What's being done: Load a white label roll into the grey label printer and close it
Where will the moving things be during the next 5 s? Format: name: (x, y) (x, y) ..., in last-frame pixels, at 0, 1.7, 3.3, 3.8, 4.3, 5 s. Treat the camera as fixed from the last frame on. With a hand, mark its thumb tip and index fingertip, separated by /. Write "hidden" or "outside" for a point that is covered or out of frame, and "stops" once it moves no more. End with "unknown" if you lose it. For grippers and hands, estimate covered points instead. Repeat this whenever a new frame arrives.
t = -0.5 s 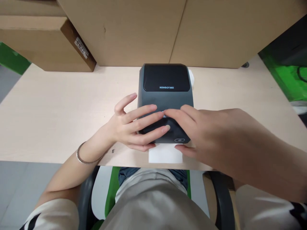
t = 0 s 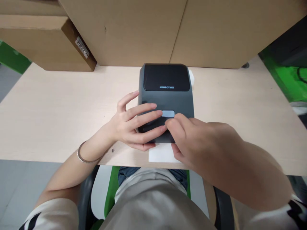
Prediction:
grey label printer lid: (166, 99) (170, 18) (170, 23) stops
large white label roll: hidden (162, 94) hidden (201, 80) stops
left hand: (142, 122)/(149, 105) (146, 104)/(142, 82) stops
right hand: (183, 135)/(183, 139) (179, 65)/outside unknown

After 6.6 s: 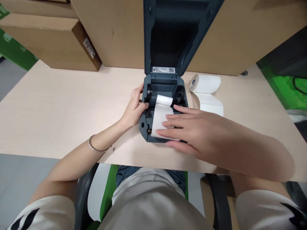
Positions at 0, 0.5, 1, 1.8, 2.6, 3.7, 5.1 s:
grey label printer lid: (176, 32) (176, 32) (176, 32) (176, 32) (188, 27) (169, 102) (170, 102)
left hand: (147, 104)/(146, 83) (148, 105)/(146, 83) (150, 106)/(147, 82) (156, 141)/(166, 132) (163, 164)/(160, 168) (140, 157)/(158, 135) (164, 145)/(181, 115)
right hand: (171, 142)/(160, 138) (177, 142)/(164, 143) (179, 148)/(160, 145) (220, 48)/(221, 37) (241, 20)/(193, 22) (156, 135)/(136, 84) (165, 144)/(145, 95)

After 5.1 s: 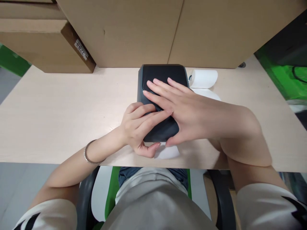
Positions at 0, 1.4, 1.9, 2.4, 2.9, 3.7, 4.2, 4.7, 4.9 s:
grey label printer lid: (164, 101) (166, 26) stops
large white label roll: (204, 79) (204, 79) (204, 79) (204, 79) (204, 79) (204, 79) (200, 79) (198, 79) (207, 73)
small white paper roll: hidden (158, 101) (158, 101) (158, 101) (163, 99) (198, 66) (189, 75) (186, 86) (186, 86)
left hand: (161, 145)/(176, 113) (144, 123)/(157, 117) (144, 127)/(156, 130) (141, 114)/(153, 104) (143, 107)/(145, 109) (143, 107)/(142, 110) stops
right hand: (163, 143)/(139, 94) (183, 34)/outside (175, 56)/(194, 10) (156, 98)/(153, 93) (161, 96)/(156, 97) (193, 75)/(199, 71) (184, 82)/(181, 73) (195, 87)/(196, 74) (203, 84)/(203, 73)

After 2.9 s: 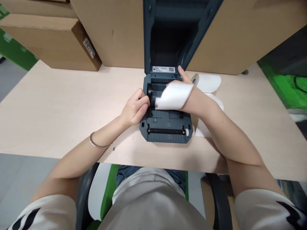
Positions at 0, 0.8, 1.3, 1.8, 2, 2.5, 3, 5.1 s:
grey label printer lid: (175, 32) (175, 32) (175, 32) (175, 32) (175, 32) (175, 32) (175, 32) (179, 26)
large white label roll: (207, 82) (207, 82) (204, 83) (202, 83) (212, 77) (178, 84) (161, 95) (165, 96)
small white paper roll: (167, 100) (203, 70) (193, 78) (189, 89) stops
left hand: (147, 107)/(148, 109) (147, 106)/(146, 110) (147, 105)/(147, 110) (147, 106)/(146, 109) (148, 106)/(146, 110) (148, 105)/(144, 111) (149, 106)/(144, 111) (142, 144)/(158, 130)
right hand: (165, 98)/(160, 98) (197, 79)/(203, 75) (188, 85)/(185, 76) (198, 90)/(200, 78) (206, 87)/(207, 77) (178, 102)/(172, 78) (164, 105)/(155, 87) (221, 40)/(184, 33)

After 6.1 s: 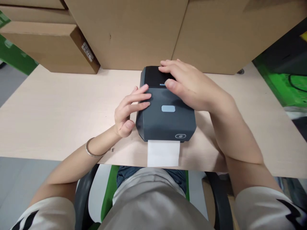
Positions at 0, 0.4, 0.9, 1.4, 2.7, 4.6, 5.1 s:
left hand: (130, 126)/(150, 103) (151, 135)/(158, 119) (150, 135)/(159, 123) (149, 133)/(162, 122) (164, 139)/(172, 121) (147, 136)/(144, 119) (151, 134)/(161, 130)
right hand: (161, 81)/(155, 72) (151, 89)/(145, 74) (148, 100)/(140, 77) (158, 86)/(145, 77) (179, 129)/(170, 118) unknown

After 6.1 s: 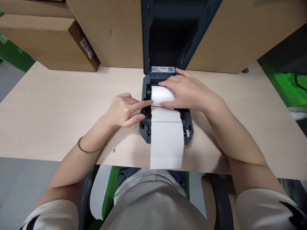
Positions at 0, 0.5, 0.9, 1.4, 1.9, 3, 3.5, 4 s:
large white label roll: (164, 96) (163, 91) (216, 51) (204, 82) (208, 87) stops
small white paper roll: (189, 87) (189, 87) (189, 87) (189, 87) (189, 89) (191, 87) (191, 93) (211, 56)
left hand: (143, 116)/(152, 105) (148, 112)/(147, 110) stops
right hand: (161, 102)/(159, 85) (163, 100)/(161, 81) (203, 73)/(220, 39) (201, 90)/(205, 74) (189, 82)/(191, 87) (190, 87)/(186, 87) (190, 93)/(186, 93) (203, 73)/(199, 60)

